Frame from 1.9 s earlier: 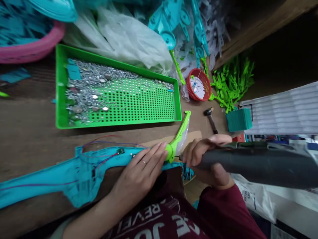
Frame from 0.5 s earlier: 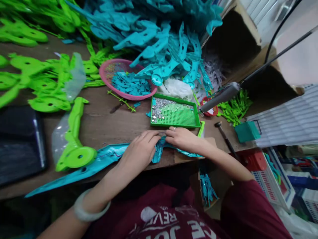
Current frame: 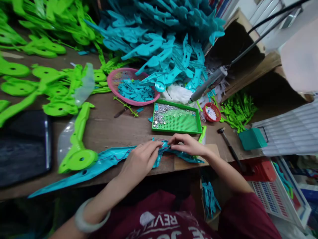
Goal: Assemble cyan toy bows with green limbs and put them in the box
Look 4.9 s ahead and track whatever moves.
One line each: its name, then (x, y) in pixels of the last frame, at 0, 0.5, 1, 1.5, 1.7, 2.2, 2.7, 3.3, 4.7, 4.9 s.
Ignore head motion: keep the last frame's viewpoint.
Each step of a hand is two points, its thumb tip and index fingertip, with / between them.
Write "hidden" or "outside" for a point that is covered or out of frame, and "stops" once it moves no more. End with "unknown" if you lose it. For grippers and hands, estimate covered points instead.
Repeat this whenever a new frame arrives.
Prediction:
left hand: (160, 149)/(164, 145) (165, 144)/(165, 140) (160, 150)/(165, 147) (154, 145)/(159, 143) (156, 148)/(163, 146) (157, 152)/(162, 152) (154, 146)/(157, 148) (161, 157)/(166, 151) (161, 154)/(163, 152) (162, 154)/(163, 152)
right hand: (170, 148)/(167, 146) (170, 145)/(168, 144) (170, 151)/(164, 150) (168, 157)/(165, 153) (170, 156)/(166, 152) (170, 155)/(166, 150) (172, 152)/(165, 150) (167, 142)/(159, 141) (170, 141)/(172, 143) (172, 141)/(173, 142)

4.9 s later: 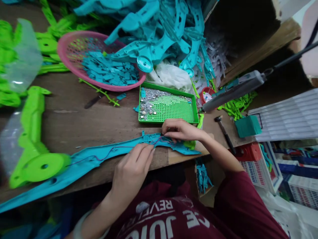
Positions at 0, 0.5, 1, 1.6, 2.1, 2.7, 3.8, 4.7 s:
left hand: (152, 151)/(154, 149) (152, 151)/(154, 149) (151, 153)/(154, 150) (151, 153)/(156, 151) (150, 152)/(155, 151) (150, 152)/(155, 152) (153, 150)/(153, 145) (155, 158)/(156, 152)
right hand: (164, 136)/(165, 137) (167, 137)/(156, 132) (160, 135)/(157, 137) (155, 137)/(154, 139) (155, 135)/(155, 139) (156, 136)/(154, 139) (158, 146)/(156, 138) (150, 145)/(156, 146)

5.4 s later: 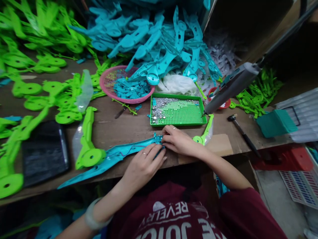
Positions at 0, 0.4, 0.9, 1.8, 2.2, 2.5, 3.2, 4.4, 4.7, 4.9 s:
left hand: (163, 157)/(164, 151) (164, 158)/(164, 155) (165, 146)/(166, 146) (162, 148)/(169, 145) stops
right hand: (163, 144)/(164, 145) (166, 143)/(162, 143) (177, 147)/(173, 145) (173, 138)/(172, 142) (174, 139)/(170, 142) (174, 139)/(170, 142) (175, 143)/(168, 145) (173, 144)/(168, 143) (183, 141)/(179, 141) (188, 145)/(185, 144)

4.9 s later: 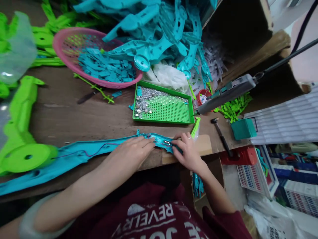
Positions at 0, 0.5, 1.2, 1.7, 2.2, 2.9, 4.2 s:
cyan toy bow half with wires and green limb: (113, 146) (117, 146) (122, 145) (119, 145) (116, 145) (116, 145) (109, 148)
left hand: (145, 148)/(156, 146) (149, 145)/(154, 145) (154, 144)/(154, 144) (151, 144)/(154, 145) (150, 146)/(154, 146) (151, 144)/(154, 143) (149, 143)/(153, 142)
right hand: (175, 146)/(172, 145) (166, 148)/(160, 150) (170, 151)/(160, 149) (171, 151)/(165, 151) (159, 138)/(157, 142) (162, 143)/(159, 146) (163, 141)/(156, 142)

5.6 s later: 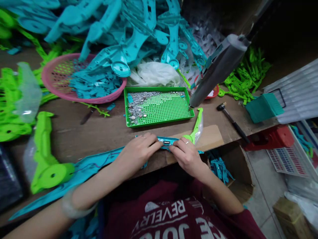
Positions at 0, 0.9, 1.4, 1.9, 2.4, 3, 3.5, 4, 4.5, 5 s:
left hand: (156, 146)/(160, 146) (156, 152)/(161, 148) (142, 163)/(146, 157) (148, 166)/(151, 161) (147, 165)/(150, 160) (148, 154)/(150, 152) (154, 153)/(154, 148) (151, 153)/(154, 149) stops
right hand: (173, 149)/(167, 150) (176, 151)/(170, 150) (169, 150)/(169, 151) (170, 150)/(171, 151) (167, 149)/(167, 152) (156, 141)/(155, 145) (157, 139)/(159, 142) (159, 141)/(157, 145) (160, 144)/(154, 144) (162, 153)/(159, 149)

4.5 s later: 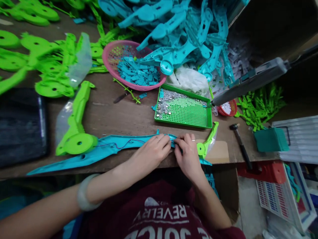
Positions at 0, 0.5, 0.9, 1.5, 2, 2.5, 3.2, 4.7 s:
cyan toy bow half with wires and green limb: (136, 142) (137, 142) (140, 141) (143, 141) (141, 140) (141, 140) (141, 141) (145, 142)
left hand: (166, 148)/(169, 147) (168, 148)/(169, 146) (170, 148)/(170, 145) (174, 150)/(171, 145) (172, 149)/(170, 145) (174, 149)/(172, 145) (174, 150)/(174, 144) (170, 154)/(168, 149)
right hand: (177, 144)/(171, 142) (178, 153)/(176, 149) (184, 154)/(181, 150) (185, 147)/(184, 146) (182, 139)/(180, 142) (187, 145)/(185, 147) (193, 150)/(187, 149) (184, 160)/(187, 155)

